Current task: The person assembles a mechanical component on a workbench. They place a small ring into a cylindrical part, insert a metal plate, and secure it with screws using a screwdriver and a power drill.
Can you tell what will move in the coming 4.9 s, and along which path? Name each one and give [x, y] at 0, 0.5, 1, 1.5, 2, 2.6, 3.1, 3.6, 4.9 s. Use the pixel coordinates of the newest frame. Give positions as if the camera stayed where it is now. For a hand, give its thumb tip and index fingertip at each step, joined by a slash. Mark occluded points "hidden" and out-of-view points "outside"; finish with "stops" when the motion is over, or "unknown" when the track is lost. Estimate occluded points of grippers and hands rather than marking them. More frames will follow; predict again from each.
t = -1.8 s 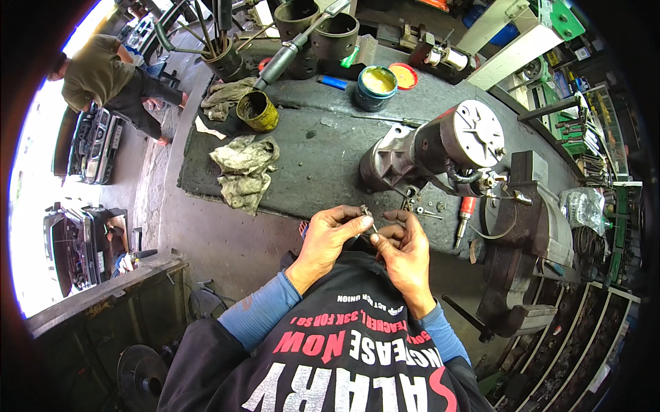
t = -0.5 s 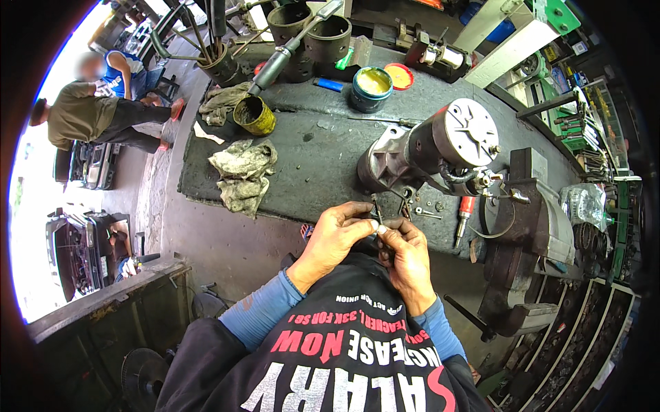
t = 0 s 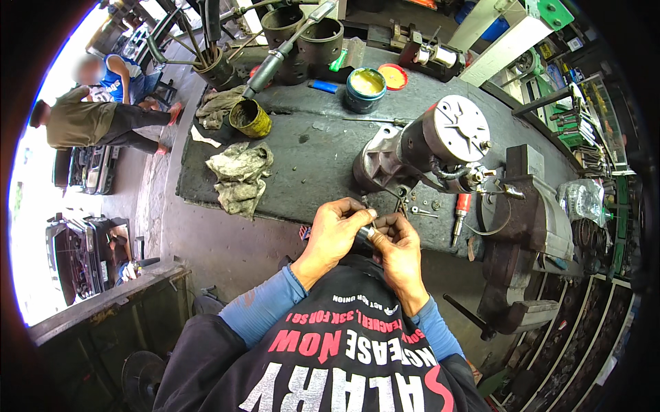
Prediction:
long metal through bolt: [371, 222] [377, 216] [374, 216] [374, 219] [373, 212] [367, 210] [365, 205] [364, 217] [357, 206]
small dark metal ring: hidden [362, 232] [361, 231] [360, 230] [358, 227] [354, 224] [350, 214] [349, 219] hidden
left hand: [371, 215]/[371, 216] [379, 240]/[376, 215] [375, 220]/[375, 217] [378, 233]/[368, 218] [370, 222]/[366, 217] [372, 225]/[358, 218] [371, 222]/[361, 203] [373, 234]/[371, 220] [370, 226]/[367, 208]
right hand: [371, 227]/[374, 226] [380, 226]/[377, 230] [376, 228]/[375, 231] [378, 228]/[373, 228] [384, 226]/[388, 215] [386, 227]/[388, 218] [387, 226]/[392, 220] [391, 235]/[386, 247] [375, 221]/[377, 223]

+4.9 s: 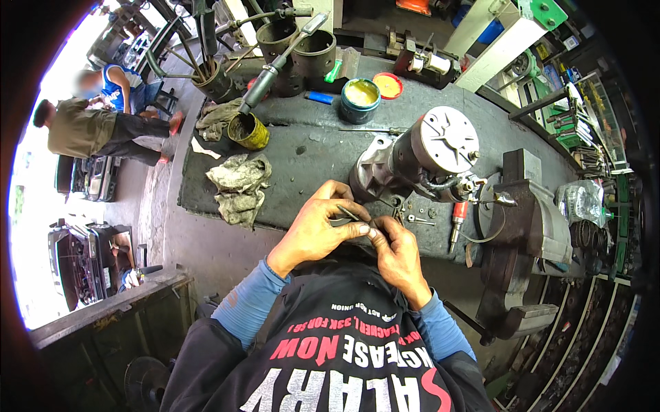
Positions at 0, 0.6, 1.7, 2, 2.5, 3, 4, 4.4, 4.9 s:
long metal through bolt: [353, 216] [363, 261] [386, 232] [464, 197] [469, 102] [463, 90] [441, 120] hidden hidden
left hand: [365, 235]/[362, 218] [329, 196]/[325, 188] [388, 213]/[380, 216] [412, 190]/[409, 171] [442, 141]/[436, 113] [450, 191]/[445, 110] [455, 192]/[445, 109] [453, 188]/[443, 114] [450, 186]/[443, 121]
right hand: [370, 230]/[372, 232] [375, 256]/[376, 273] [387, 237]/[394, 245] [496, 217]/[509, 196] [501, 78]/[499, 57] [497, 83]/[496, 66] [465, 119]/[460, 99] [435, 120]/[452, 117] [432, 127]/[453, 122]

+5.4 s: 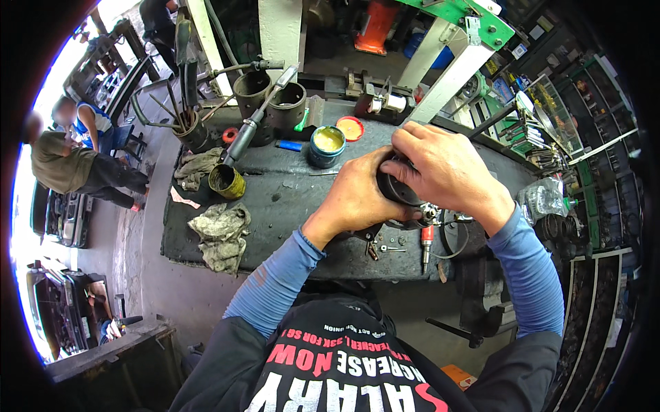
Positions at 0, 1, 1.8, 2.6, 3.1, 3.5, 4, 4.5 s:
left hand: [415, 216]/[402, 164] [399, 170]/[405, 149] [266, 217]/[266, 203] [401, 234]/[402, 150] [392, 224]/[411, 159] [393, 225]/[413, 159] [309, 209]/[301, 186] [261, 225]/[260, 217]
right hand: [383, 159]/[402, 158] [426, 197]/[435, 180] [278, 242]/[281, 239] [410, 238]/[418, 216] [406, 221]/[407, 197] [405, 219]/[410, 196] [409, 213]/[412, 195] [411, 209]/[418, 193]

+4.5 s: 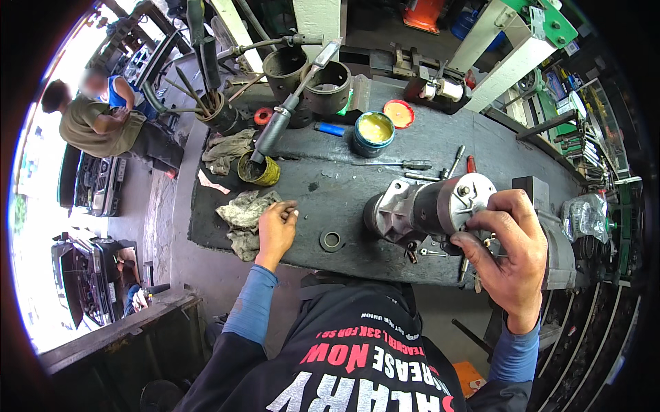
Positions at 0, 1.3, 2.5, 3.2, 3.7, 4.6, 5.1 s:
red-handled screwdriver: [471, 165] [471, 165] [478, 174] [641, 187] hidden [623, 154] [626, 167]
left hand: [295, 214]/[295, 204] [472, 198]/[477, 183] [465, 194]/[463, 176] [465, 187]/[477, 182] [507, 180]/[515, 164] [497, 167]/[510, 158] [508, 181]/[515, 166]
right hand: [465, 239]/[477, 224] [528, 259]/[533, 248] [460, 177]/[470, 173] unknown

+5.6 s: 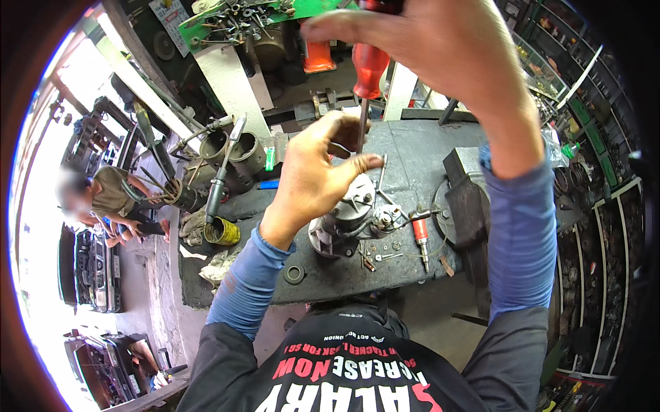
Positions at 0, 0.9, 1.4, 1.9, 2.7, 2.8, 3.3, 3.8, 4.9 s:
red-handled screwdriver: [369, 74] [367, 81] [352, 87] [399, 98] [379, 109] [368, 111] [403, 56] [336, 106] [325, 132]
left hand: [372, 157]/[367, 127] [357, 155]/[359, 132] [356, 154]/[359, 155] [383, 160]/[381, 157] [380, 170]/[383, 160] [382, 172]/[384, 163] [367, 169]/[377, 145] [338, 197]/[352, 187] [356, 202]/[348, 171]
right hand: [318, 18]/[355, 23] [319, 12]/[372, 25] [260, 15]/[331, 39] [469, 23]/[418, 36] [422, 11]/[418, 61] [416, 7]/[417, 66] outside/[394, 5] [342, 5]/[299, 74] [286, 105]/[311, 104]

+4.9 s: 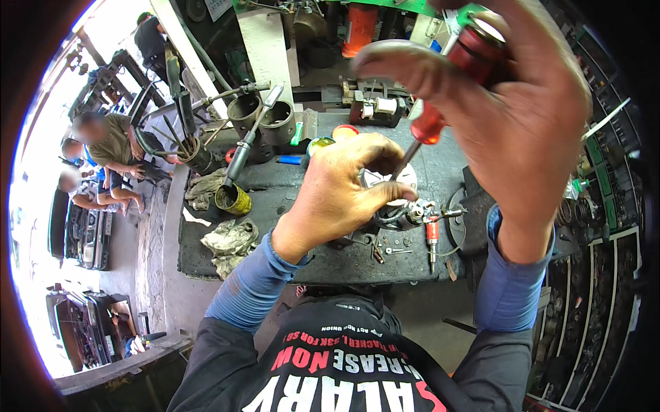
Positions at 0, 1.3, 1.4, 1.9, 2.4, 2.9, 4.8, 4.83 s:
red-handled screwdriver: [435, 113] [440, 124] [437, 122] [468, 153] [388, 120] hidden hidden hidden
left hand: [404, 190]/[402, 158] [407, 180]/[408, 144] [405, 179]/[410, 153] [430, 203]/[436, 168] [409, 187]/[414, 137] [399, 199]/[398, 149] [556, 343]/[558, 333] [558, 340]/[559, 330]
right hand: [418, 76]/[417, 83] [436, 96]/[435, 69] [455, 102]/[449, 73] [444, 82]/[391, 49] [590, 51]/[469, 126] [539, 39]/[488, 102] [558, 332]/[557, 328] [558, 331]/[558, 327]

